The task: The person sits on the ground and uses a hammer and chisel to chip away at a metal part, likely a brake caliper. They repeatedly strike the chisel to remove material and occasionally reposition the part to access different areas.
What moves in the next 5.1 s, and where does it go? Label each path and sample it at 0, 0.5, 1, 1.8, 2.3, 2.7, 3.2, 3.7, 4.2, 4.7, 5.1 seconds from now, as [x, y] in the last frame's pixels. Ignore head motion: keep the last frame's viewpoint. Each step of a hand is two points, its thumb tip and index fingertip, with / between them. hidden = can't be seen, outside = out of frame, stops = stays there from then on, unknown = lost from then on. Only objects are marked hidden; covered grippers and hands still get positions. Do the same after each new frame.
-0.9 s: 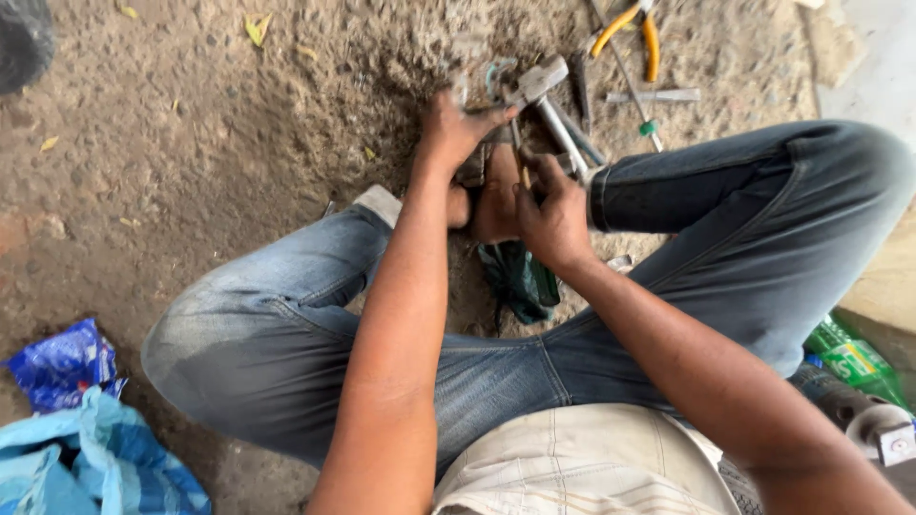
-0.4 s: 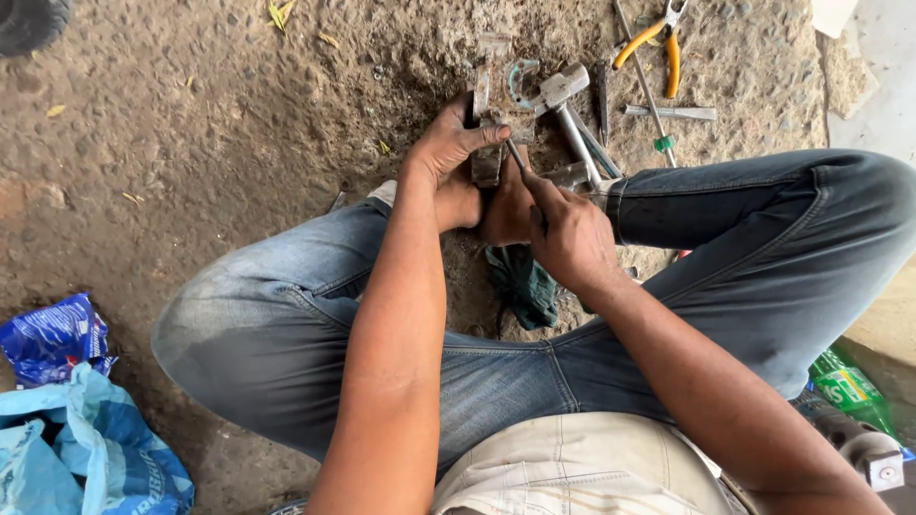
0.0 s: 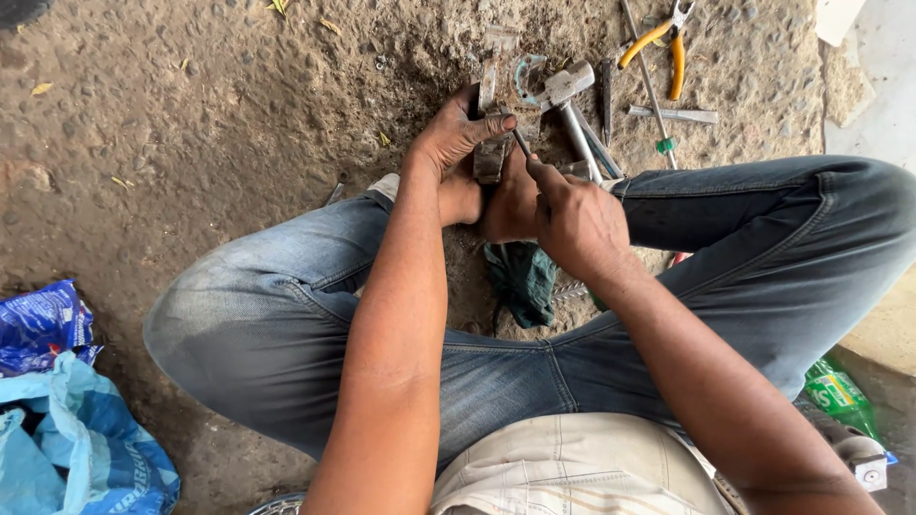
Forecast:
green-handled metal file: [550, 205] [546, 168] [564, 200] [565, 204] [546, 158] [562, 206] [548, 159] [550, 155] [538, 187] [537, 153] [538, 139]
left hand: [512, 127]/[504, 90] [513, 117]/[501, 85] [513, 131]/[507, 88] [520, 135]/[508, 91] [512, 123]/[502, 91] [510, 127]/[502, 88] [505, 108]/[502, 90] [498, 95]/[499, 83] [482, 102]/[472, 85] [486, 104]/[479, 89] [484, 105]/[476, 94]
right hand: [539, 195]/[538, 157] [544, 162]/[539, 142] [560, 178]/[549, 167] [558, 186]/[550, 169] [541, 139]/[539, 111] [546, 192]/[544, 167] [537, 151]/[529, 131] [539, 143]/[534, 122] [517, 154]/[513, 130] [532, 145]/[522, 128] [538, 159]/[526, 136]

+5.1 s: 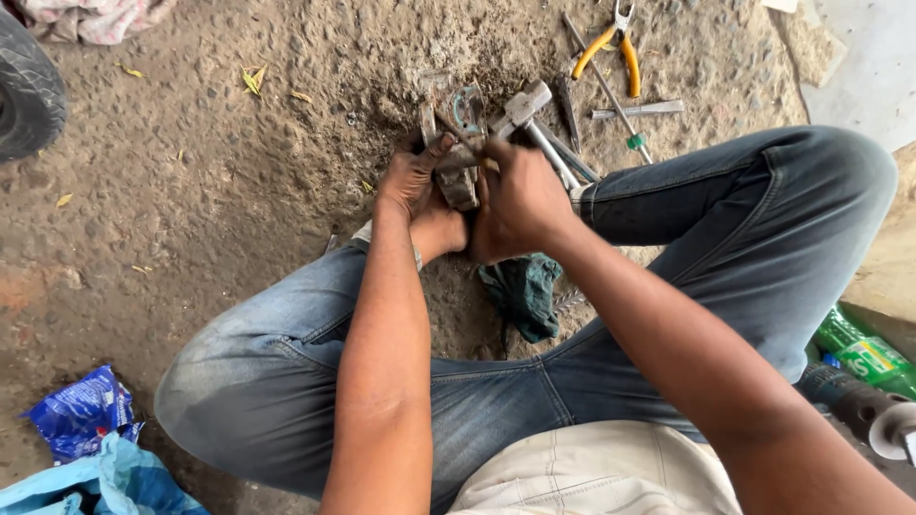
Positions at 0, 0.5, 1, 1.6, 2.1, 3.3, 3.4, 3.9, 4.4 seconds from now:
rusty metal bracket part: [451, 139] [453, 149] [474, 133] [469, 141] [460, 141] [461, 136] [460, 131] [459, 183] [469, 155]
green-handled metal file: [495, 170] [502, 178] [554, 200] [549, 180] [546, 194] [524, 178] [544, 185] [516, 185] [549, 163]
left hand: [447, 143]/[443, 132] [464, 149]/[459, 133] [501, 149]/[470, 115] [480, 126]/[478, 133] [476, 139]/[474, 129] [483, 130]/[475, 125] [482, 137]/[473, 116] [471, 120]/[461, 117] [471, 108]/[455, 121]
right hand: [498, 190]/[486, 169] [492, 169]/[485, 154] [533, 194]/[522, 173] [520, 160]/[510, 150] [521, 177]/[507, 163] [513, 169]/[504, 157] [513, 170]/[507, 158] [493, 173]/[494, 160] [517, 149]/[493, 129]

